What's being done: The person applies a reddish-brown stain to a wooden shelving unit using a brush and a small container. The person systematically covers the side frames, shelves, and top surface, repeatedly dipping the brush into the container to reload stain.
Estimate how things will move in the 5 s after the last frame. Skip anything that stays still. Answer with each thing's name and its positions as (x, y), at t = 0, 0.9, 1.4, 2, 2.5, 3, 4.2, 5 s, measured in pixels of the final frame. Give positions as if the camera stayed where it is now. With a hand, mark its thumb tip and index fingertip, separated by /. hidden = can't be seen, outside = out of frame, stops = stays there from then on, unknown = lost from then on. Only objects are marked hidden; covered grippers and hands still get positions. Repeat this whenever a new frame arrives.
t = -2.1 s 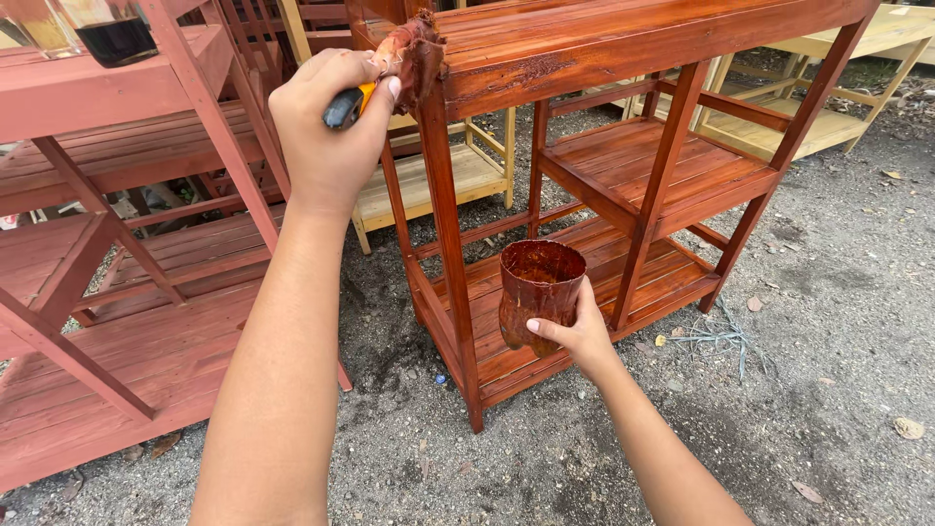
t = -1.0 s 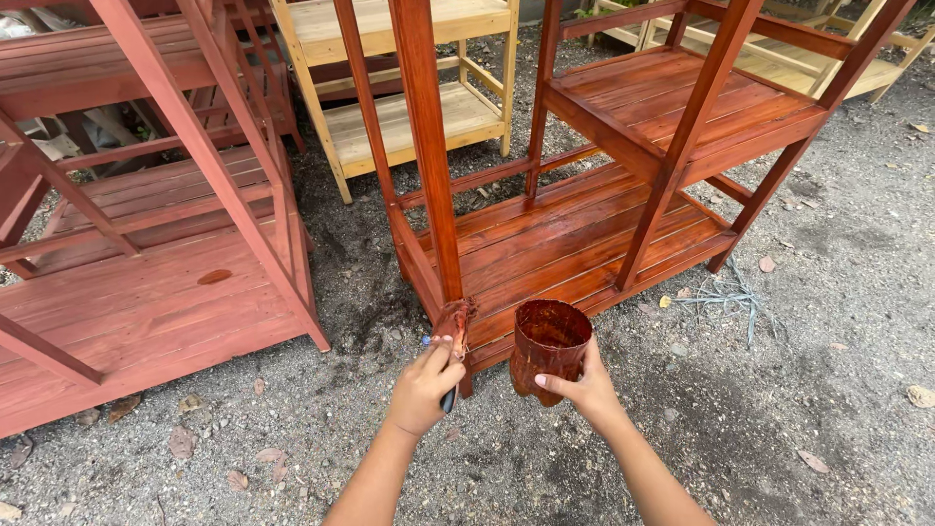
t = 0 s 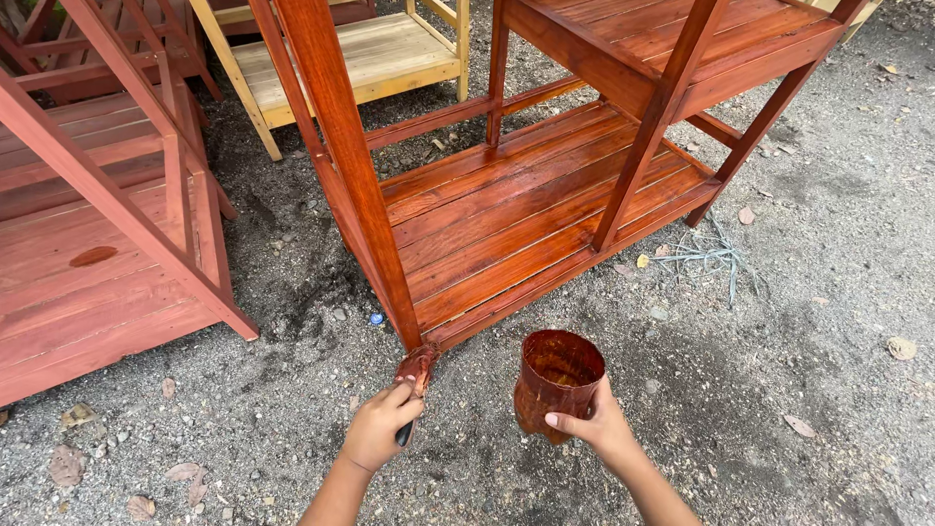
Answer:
cloth-wrapped brush with yellow and black handle: (412, 389) (425, 395) (433, 375) (426, 324) (550, 260) (541, 266) (516, 312) (398, 379)
cut plastic bottle stain container: (560, 383) (558, 390) (570, 326) (631, 330) (651, 313) (632, 313) (639, 297) (614, 319)
left hand: (413, 420)/(418, 412) (426, 425)/(436, 409) (438, 382)/(434, 375) (445, 327)/(437, 318) (551, 256)/(548, 259) (532, 255)/(530, 269) (524, 355)/(524, 354) (429, 400)/(426, 392)
right hand: (547, 417)/(576, 362) (548, 424)/(575, 365) (581, 372)/(582, 296) (651, 370)/(628, 302) (659, 350)/(649, 289) (640, 350)/(628, 288) (646, 337)/(637, 273) (631, 358)/(609, 292)

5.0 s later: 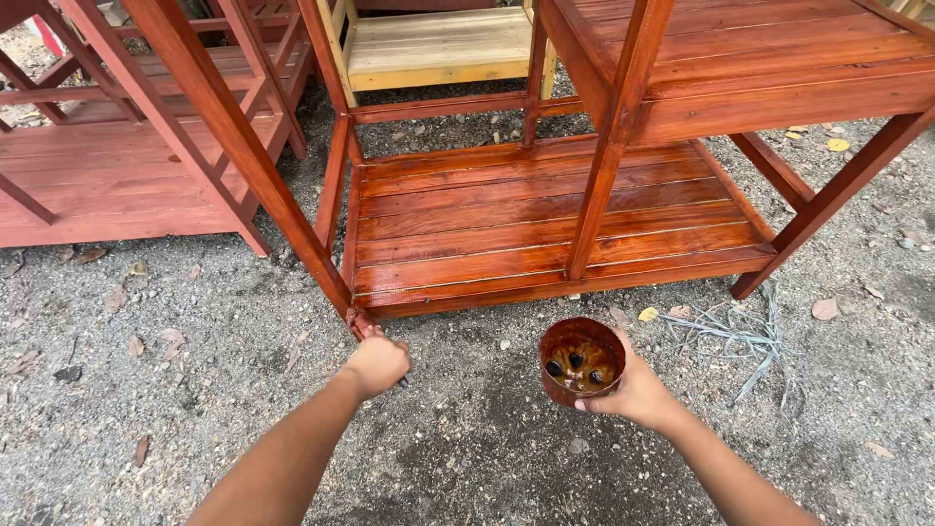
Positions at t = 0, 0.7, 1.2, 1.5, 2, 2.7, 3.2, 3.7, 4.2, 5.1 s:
cloth-wrapped brush with yellow and black handle: (370, 338) (625, 304) (574, 308) (414, 342) (459, 322) (490, 323) (461, 358) (414, 294) (235, 54) (291, 124)
cut plastic bottle stain container: (580, 361) (712, 381) (733, 392) (667, 375) (609, 359) (493, 333) (466, 347) (463, 297) (453, 238) (497, 211)
left hand: (388, 368)/(392, 360) (632, 348)/(634, 343) (562, 354)/(564, 353) (416, 386)/(421, 380) (460, 351)/(472, 341) (487, 340)/(494, 320) (459, 376)/(468, 363) (406, 310)/(405, 290) (300, 104)/(292, 93) (360, 144)/(346, 134)
right hand: (578, 408)/(591, 332) (690, 418)/(736, 362) (703, 425)/(736, 381) (651, 414)/(684, 355) (616, 402)/(624, 329) (498, 375)/(480, 284) (468, 391)/(447, 310) (461, 341)/(476, 262) (438, 284)/(470, 208) (484, 257)/(508, 187)

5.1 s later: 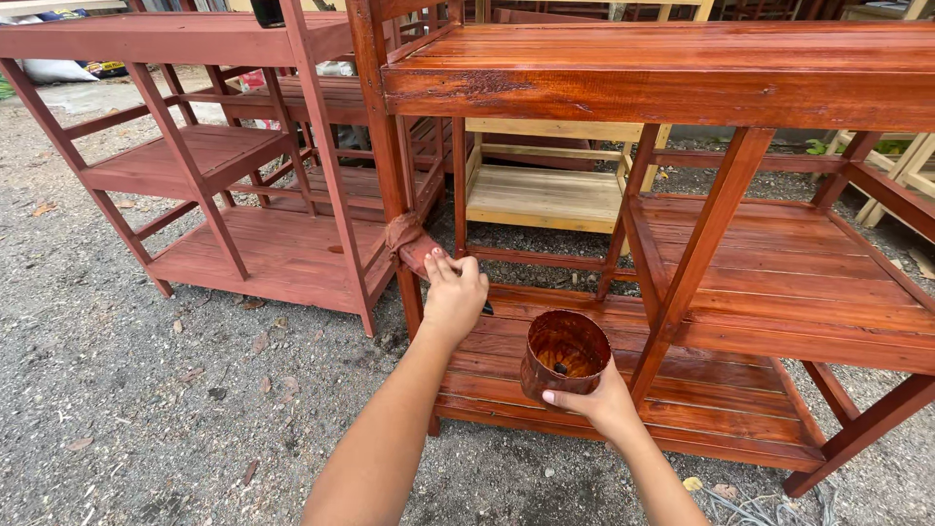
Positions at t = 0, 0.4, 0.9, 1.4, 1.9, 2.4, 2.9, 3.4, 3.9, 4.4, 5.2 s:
cloth-wrapped brush with yellow and black handle: (430, 262) (439, 357) (446, 406) (448, 420) (434, 353) (424, 230) (298, 160) outside (364, 143) (404, 326) (473, 383)
cut plastic bottle stain container: (564, 358) (573, 387) (579, 405) (559, 412) (536, 408) (555, 352) (528, 338) (534, 318) (517, 303) (514, 318) (613, 375)
left hand: (472, 283)/(464, 274) (473, 369)/(465, 360) (470, 420)/(466, 412) (473, 426)/(471, 418) (454, 352)/(455, 345) (454, 225)/(455, 216) (302, 143)/(282, 152) outside/(297, 12) (355, 143)/(352, 163) (401, 329)/(397, 340) (456, 375)/(460, 375)
right hand: (547, 394)/(576, 340) (555, 425)/(584, 370) (560, 441)/(580, 394) (542, 449)/(564, 401) (518, 447)/(549, 387) (534, 393)/(568, 337) (508, 380)/(544, 312) (513, 362)/(550, 293) (492, 349)/(534, 282) (491, 358)/(536, 291) (585, 407)/(637, 360)

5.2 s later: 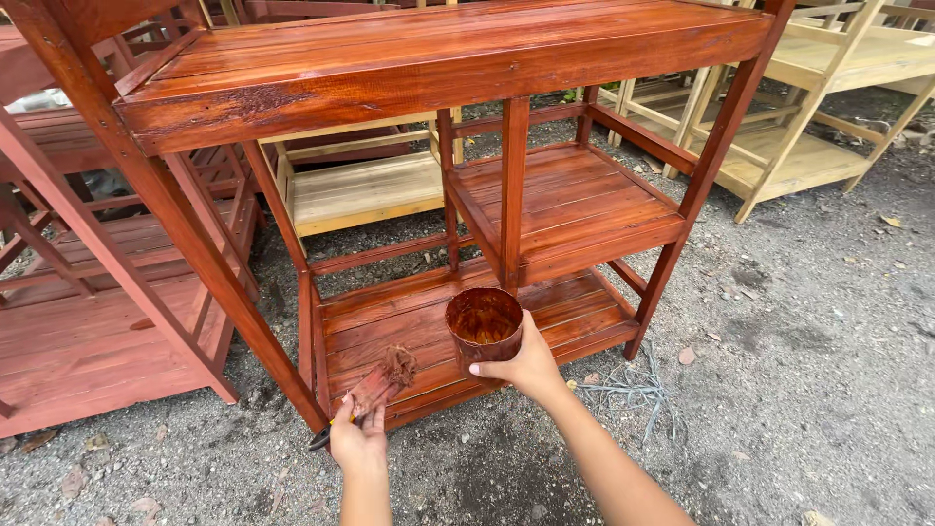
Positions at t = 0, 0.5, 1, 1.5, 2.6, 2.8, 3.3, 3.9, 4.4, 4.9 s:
cloth-wrapped brush with yellow and black handle: (367, 396) (439, 329) (480, 366) (492, 399) (476, 276) (472, 223) (485, 118) (489, 129) (487, 140) (485, 147)
cut plastic bottle stain container: (485, 332) (547, 376) (535, 406) (513, 418) (501, 294) (502, 242) (516, 118) (518, 127) (517, 138) (515, 147)
left hand: (346, 397)/(350, 395) (401, 336)/(421, 337) (463, 349)/(471, 353) (502, 390)/(492, 384) (505, 280)/(460, 223) (508, 234)/(446, 161) (481, 170)/(401, 73) (462, 205)/(391, 129) (442, 206)/(388, 143) (438, 196)/(387, 135)
right hand: (473, 369)/(498, 311) (536, 416)/(567, 349) (520, 445)/(554, 376) (494, 458)/(526, 389) (485, 335)/(504, 268) (483, 286)/(511, 195) (500, 171)/(547, 46) (507, 179)/(550, 57) (505, 189)/(552, 70) (501, 195)/(545, 75)

